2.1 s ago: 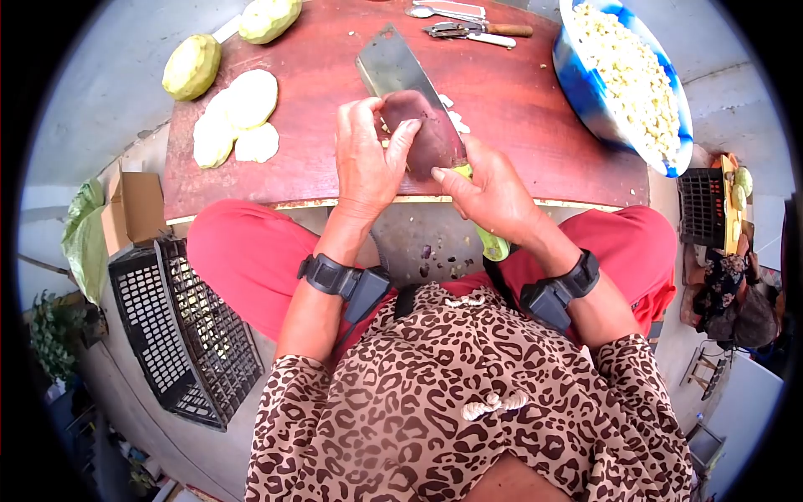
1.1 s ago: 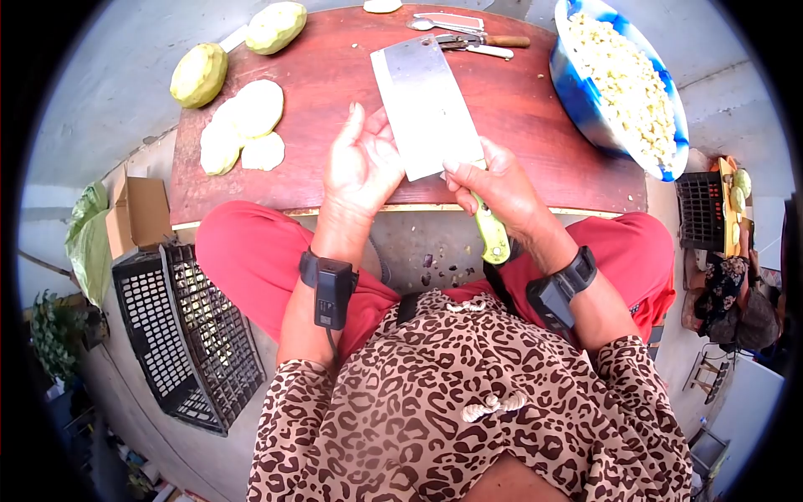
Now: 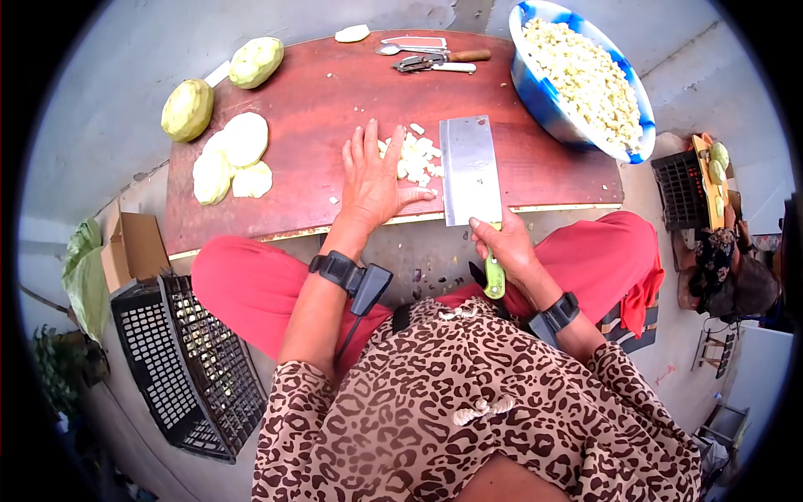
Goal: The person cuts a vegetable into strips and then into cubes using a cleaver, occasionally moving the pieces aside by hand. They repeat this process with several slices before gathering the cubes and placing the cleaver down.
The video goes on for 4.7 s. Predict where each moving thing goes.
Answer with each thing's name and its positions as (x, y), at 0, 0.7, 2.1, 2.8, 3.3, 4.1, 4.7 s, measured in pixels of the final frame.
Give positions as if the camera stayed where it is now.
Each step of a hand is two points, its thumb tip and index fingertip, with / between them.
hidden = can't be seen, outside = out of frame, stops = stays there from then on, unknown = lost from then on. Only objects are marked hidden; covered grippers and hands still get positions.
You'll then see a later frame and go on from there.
cleaver with green handle: (472, 179) (409, 163) (589, 64) (547, 51) (472, 58) (431, 107) (444, 97)
pile of diced vegetable cubes: (414, 154) (404, 139) hidden hidden hidden hidden hidden
left hand: (430, 196)/(398, 126) (423, 147)/(389, 120) (552, 43)/(574, 11) (432, 55)/(437, 56) (324, 204)/(313, 202) unknown
right hand: (471, 221)/(473, 214) (401, 207)/(404, 196) (578, 107)/(588, 105) (546, 87)/(544, 84) (481, 102)/(480, 100) (446, 155)/(457, 145) (471, 150)/(472, 139)

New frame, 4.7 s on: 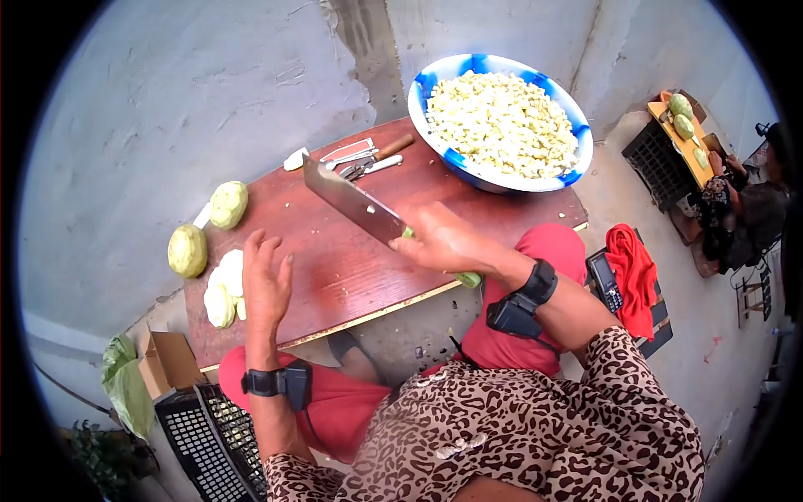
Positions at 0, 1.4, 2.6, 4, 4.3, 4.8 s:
cleaver with green handle: (361, 208) (566, 112) (362, 209) (363, 236) (368, 241) (368, 242)
round pale vegetable slice: (235, 272) (235, 272) (236, 269) (348, 269) (355, 275) (354, 271)
left hand: (285, 259)/(276, 240) (266, 301)/(257, 284) (250, 276)/(225, 266) (374, 291)/(348, 252) (379, 295)/(355, 257) (387, 287)/(365, 257)
right hand: (395, 244)/(396, 232) (593, 136)/(601, 133) (404, 237)/(407, 226) (406, 260)/(414, 247) (412, 272)/(418, 258) (411, 274)/(420, 260)

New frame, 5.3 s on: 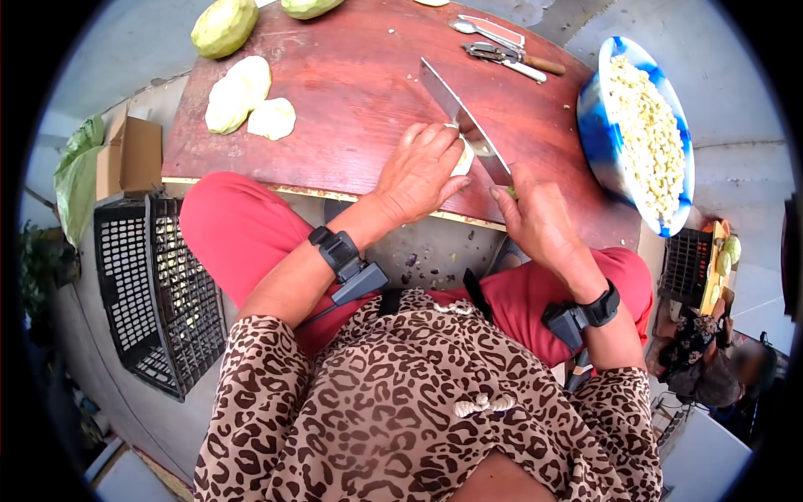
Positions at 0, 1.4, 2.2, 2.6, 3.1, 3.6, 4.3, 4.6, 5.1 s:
cleaver with green handle: (469, 128) (463, 132) (463, 134) (454, 131) (458, 134) (453, 132) (453, 140) (453, 133) (452, 142)
left hand: (464, 182)/(463, 142) (460, 182)/(461, 143) (457, 184)/(456, 147) (456, 185)/(456, 148) (452, 185)/(453, 147) (452, 185)/(453, 148) (448, 186)/(449, 149) stops
right hand: (498, 193)/(514, 188) (498, 194)/(512, 190) (498, 200)/(511, 194) (488, 192)/(502, 187) (492, 200)/(507, 194) (484, 194)/(499, 188) (491, 200)/(504, 194) (483, 197)/(495, 186) (490, 207)/(502, 199)

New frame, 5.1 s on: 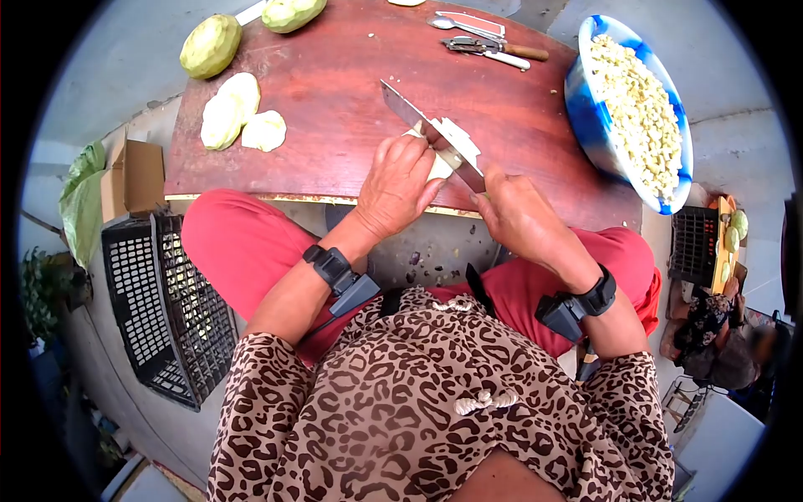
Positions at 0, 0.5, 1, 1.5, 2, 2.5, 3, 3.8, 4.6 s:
cleaver with green handle: (437, 138) (439, 127) (430, 140) (431, 129) (424, 138) (425, 134) (419, 140) (422, 147) (421, 150)
left hand: (437, 183)/(434, 150) (433, 187)/(433, 153) (434, 187)/(432, 152) (431, 188)/(430, 154) (430, 189)/(430, 155) (426, 186)/(424, 156) (427, 188)/(427, 156) (424, 187)/(422, 159) (422, 188)/(419, 162)
right hand: (480, 199)/(492, 190) (473, 188)/(485, 174) (474, 197)/(486, 190) (472, 194)/(483, 180) (465, 194)/(477, 181) (468, 199)/(478, 185) (457, 197)/(470, 183) (464, 206)/(477, 199) (461, 210)/(475, 204)

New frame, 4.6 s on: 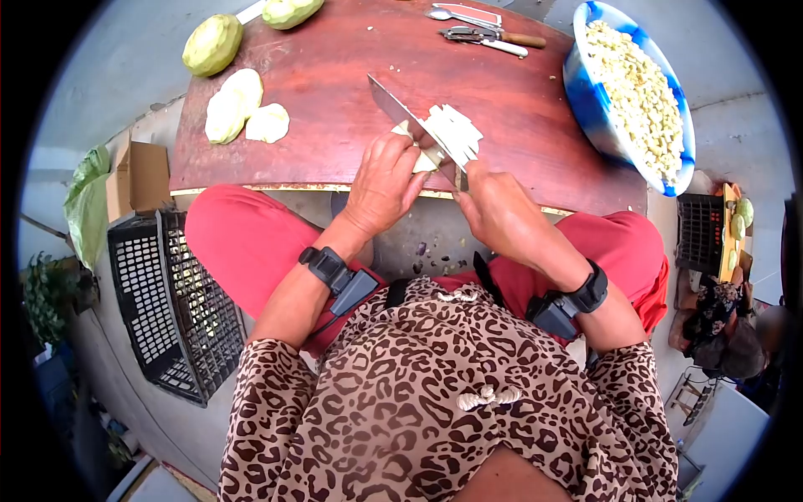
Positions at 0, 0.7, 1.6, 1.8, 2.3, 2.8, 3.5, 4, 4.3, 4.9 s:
cleaver with green handle: (420, 136) (424, 118) (420, 140) (418, 139) (417, 122) (408, 136) (404, 134) (396, 129) (409, 118) (399, 140)
round pale vegetable slice: (438, 138) (440, 142) (416, 128) (418, 127) (423, 136) (418, 135) (413, 144) (414, 138) (421, 139) (411, 139)
left hand: (423, 175)/(419, 149) (419, 176)/(416, 148) (422, 179)/(415, 150) (421, 179)/(415, 149) (414, 177)/(409, 148) (415, 177)/(410, 148) (409, 178)/(402, 151) stops
right hand: (462, 195)/(476, 188) (457, 178)/(469, 169) (466, 206)/(476, 188) (464, 204)/(474, 186) (455, 187)/(468, 177) (450, 196)/(462, 188) (445, 197)/(459, 187) (434, 185)/(448, 175) (445, 184)/(457, 172) (450, 198)/(461, 188)

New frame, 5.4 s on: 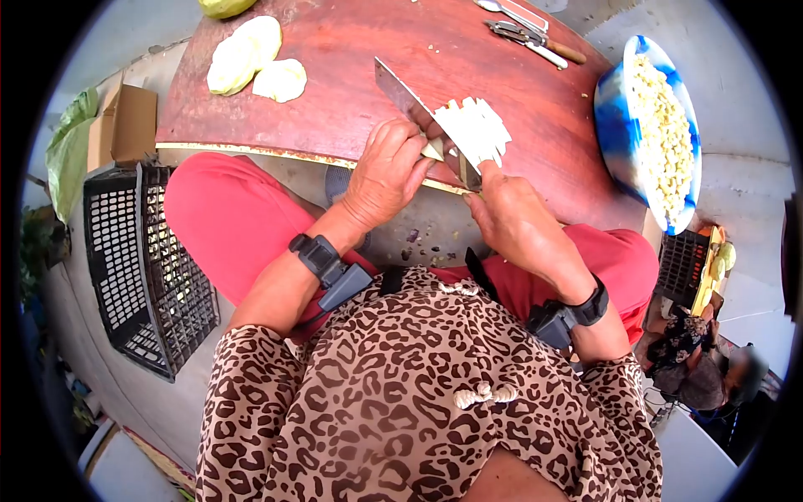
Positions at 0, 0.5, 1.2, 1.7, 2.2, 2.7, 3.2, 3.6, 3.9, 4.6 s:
cleaver with green handle: (430, 125) (426, 103) (425, 124) (416, 119) (438, 104) (465, 92) (487, 105) (473, 97) (480, 98) (539, 96)
round pale vegetable slice: (467, 133) (475, 135) (472, 139) (472, 136) (488, 138) (488, 138) (488, 138) (488, 138) (466, 131) (484, 142)
left hand: (425, 162)/(427, 140) (424, 161)/(425, 140) (423, 159)/(423, 137) (421, 159)/(420, 138) (414, 162)/(412, 149) (414, 166)/(419, 147) (423, 140)/(432, 114) (389, 66)/(450, 78) (392, 69)/(449, 78) (396, 103)/(391, 89)
right hand: (475, 197)/(488, 193) (455, 172)/(469, 161) (463, 195)/(478, 180) (457, 185)/(469, 180) (462, 175)/(476, 162) (486, 167)/(498, 157) (487, 153)/(483, 151) (479, 151)/(471, 144) (480, 150)/(475, 147) (529, 140)/(523, 140)

